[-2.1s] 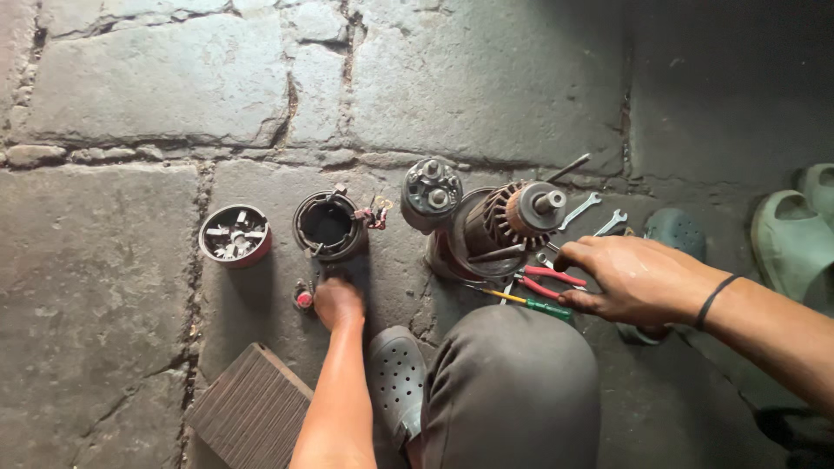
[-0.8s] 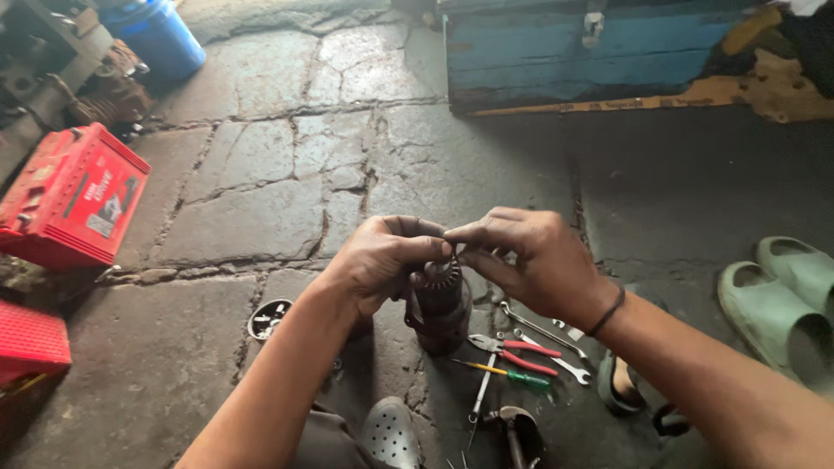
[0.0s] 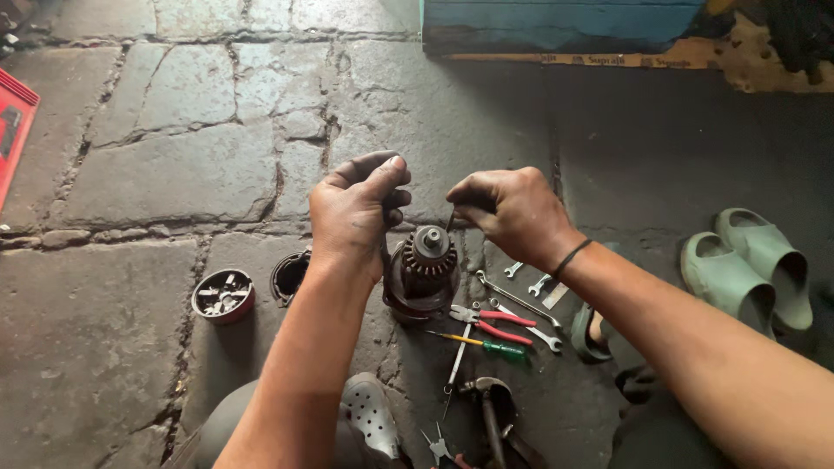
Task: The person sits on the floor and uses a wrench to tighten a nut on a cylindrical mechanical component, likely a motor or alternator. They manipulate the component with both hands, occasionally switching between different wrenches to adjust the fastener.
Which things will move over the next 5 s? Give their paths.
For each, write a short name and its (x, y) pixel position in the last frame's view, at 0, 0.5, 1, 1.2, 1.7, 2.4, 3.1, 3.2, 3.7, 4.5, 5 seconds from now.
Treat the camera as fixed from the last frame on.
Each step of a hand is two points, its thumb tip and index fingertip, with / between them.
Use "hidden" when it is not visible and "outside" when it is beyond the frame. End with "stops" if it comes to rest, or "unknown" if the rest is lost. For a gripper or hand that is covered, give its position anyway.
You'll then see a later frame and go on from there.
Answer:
left hand: (400, 161)/(396, 157) (411, 156)/(409, 153) (413, 154)/(409, 150) (413, 155)/(409, 152) (413, 156)/(408, 152) (417, 156)/(413, 154) (406, 167)/(414, 165) (412, 156)/(418, 181) (473, 203)/(442, 214) (474, 203)/(443, 220) (472, 215)/(446, 228)
right hand: (458, 213)/(452, 198) (442, 228)/(464, 202) (441, 225)/(465, 205) (450, 225)/(447, 203) (447, 223)/(469, 210) (445, 218)/(455, 209) (475, 192)/(483, 184) (497, 184)/(503, 181) (532, 263)/(541, 255) (458, 380)/(461, 366) (442, 372)/(466, 357)

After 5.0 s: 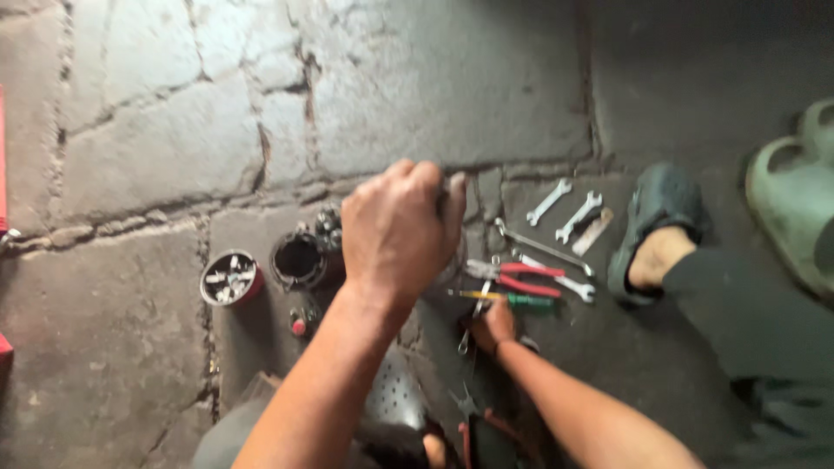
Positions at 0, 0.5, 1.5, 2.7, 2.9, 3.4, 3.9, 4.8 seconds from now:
long silver double-ended ring wrench: (480, 305) (476, 347) (591, 202) (524, 171) (523, 177) (412, 370) (396, 347) (285, 227)
small metal nut: hidden hidden hidden hidden (438, 175) (428, 190) (431, 184) hidden
left hand: (462, 178)/(431, 198) (452, 204)/(427, 212) (450, 177)/(421, 177) (434, 167)/(443, 167) (424, 154)/(436, 171) (432, 186)/(439, 170) (422, 178)/(437, 168) (148, 136)/(171, 144)
right hand: (463, 315)/(487, 298) (448, 337)/(462, 342) (572, 182)/(564, 190) (522, 166)/(527, 155) (551, 185)/(552, 152) (462, 412)/(428, 346) (420, 363)/(396, 346) (330, 214)/(341, 193)

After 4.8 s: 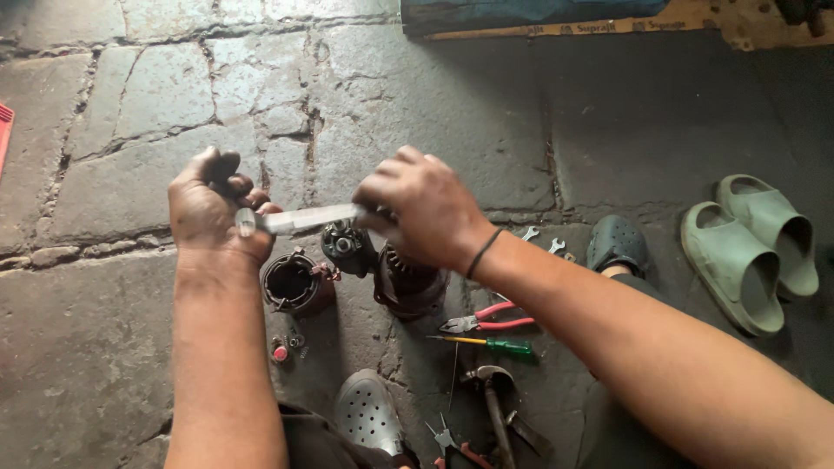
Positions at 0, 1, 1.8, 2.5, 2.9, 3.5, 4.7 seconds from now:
long silver double-ended ring wrench: (328, 215) (534, 224) (330, 215) (530, 195) (528, 196) (522, 247) (533, 222)
left hand: (210, 149)/(227, 157) (430, 200)/(437, 200) (254, 115)/(271, 127) (430, 199)/(426, 193) (427, 197)/(429, 196) (428, 196)/(433, 195) (447, 204)/(430, 202)
right hand: (352, 222)/(363, 207) (521, 248)/(525, 182) (368, 223)/(382, 206) (524, 176)/(489, 191) (636, 143)/(581, 185) (512, 229)/(497, 254) (522, 204)/(522, 234)

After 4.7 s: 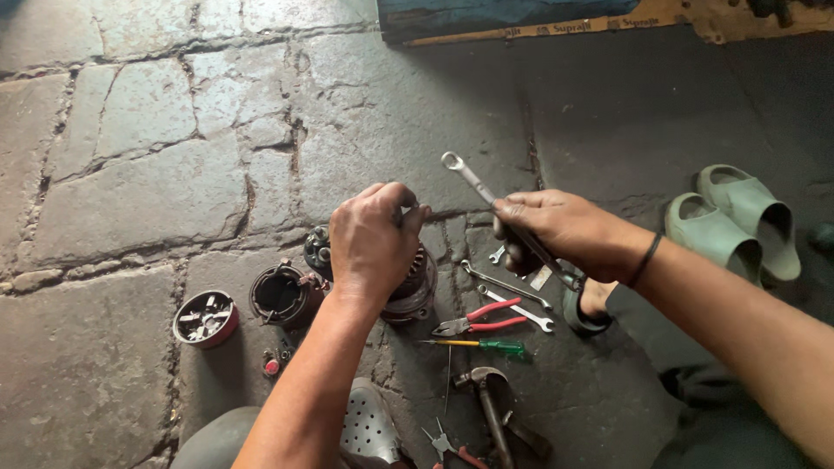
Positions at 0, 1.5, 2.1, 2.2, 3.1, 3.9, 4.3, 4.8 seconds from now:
long silver double-ended ring wrench: (511, 221) (492, 215) (494, 209) (494, 210) (495, 215) (689, 67) (681, 99) (486, 162)
left hand: (425, 208)/(407, 207) (428, 222)/(406, 183) (428, 216)/(398, 191) (427, 209)/(404, 203) (424, 210)/(403, 201) (427, 220)/(405, 193) (425, 211)/(410, 201) (308, 147)/(356, 161)
right hand: (499, 204)/(501, 234) (471, 204)/(477, 231) (468, 201)/(475, 230) (469, 202)/(476, 231) (472, 206)/(480, 234) (663, 61)/(658, 73) (656, 62)/(656, 66) (464, 157)/(456, 155)

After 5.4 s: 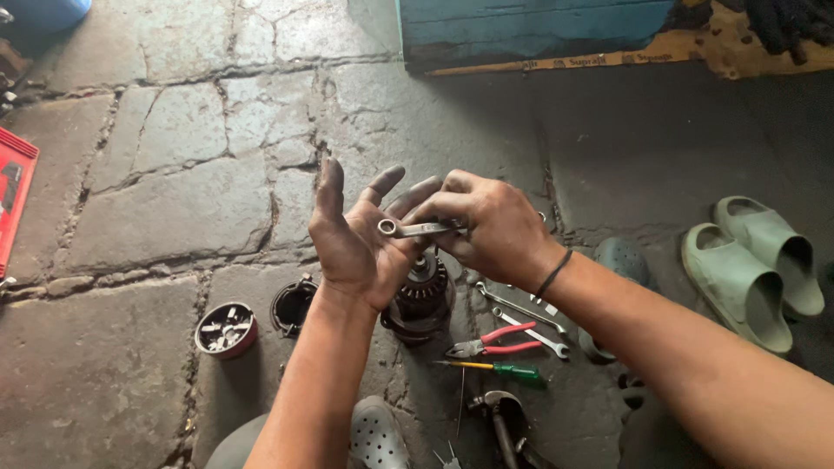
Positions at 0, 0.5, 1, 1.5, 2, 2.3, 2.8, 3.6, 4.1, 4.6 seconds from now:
long silver double-ended ring wrench: (463, 225) (480, 222) (473, 224) (470, 227) (467, 224) (472, 223) (470, 223) (500, 211) (472, 227) (473, 227)
left hand: (326, 165)/(400, 169) (417, 217)/(435, 219) (436, 241)/(436, 230) (437, 236)/(436, 225) (434, 234)/(438, 226) (434, 234)/(437, 225) (434, 233)/(436, 226) (436, 233)/(448, 223) (421, 235)/(430, 218) (423, 235)/(429, 223)
right hand: (423, 236)/(415, 218) (449, 229)/(448, 216) (438, 234)/(442, 220) (437, 234)/(440, 217) (439, 235)/(434, 223) (438, 235)/(439, 220) (437, 234)/(438, 219) (465, 218)/(457, 206) (438, 237)/(437, 219) (436, 236)/(433, 220)

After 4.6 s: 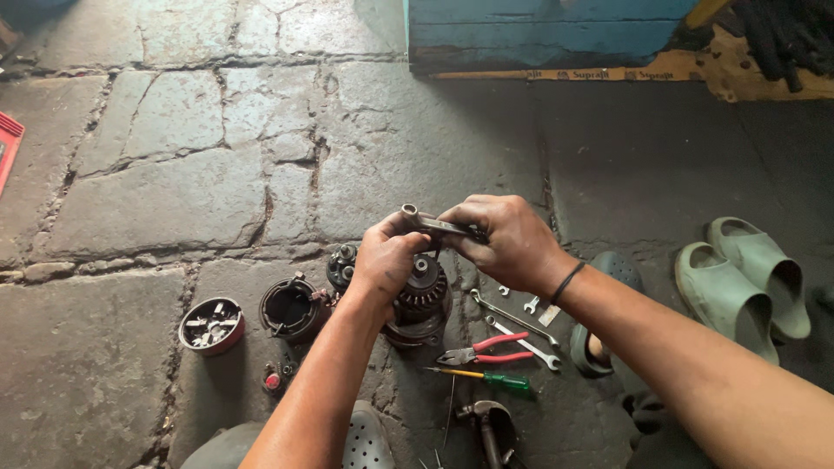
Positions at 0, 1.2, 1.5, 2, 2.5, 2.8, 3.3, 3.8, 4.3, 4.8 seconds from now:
long silver double-ended ring wrench: (480, 234) (478, 234) (482, 232) (485, 235) (482, 232) (480, 233) (478, 229) (475, 229) (524, 197) (532, 212)
left hand: (426, 239)/(433, 227) (428, 237)/(433, 225) (430, 237)/(432, 226) (428, 236)/(433, 225) (430, 236)/(434, 224) (430, 235)/(432, 226) (430, 235)/(434, 226) (436, 245)/(436, 229) (450, 251)/(439, 226) (444, 250)/(443, 207)
right hand: (442, 242)/(439, 224) (441, 242)/(442, 225) (441, 241)/(453, 226) (447, 241)/(443, 223) (445, 240)/(446, 222) (444, 239)/(443, 221) (443, 242)/(442, 223) (439, 241)/(451, 222) (482, 194)/(487, 195) (492, 209)/(502, 213)

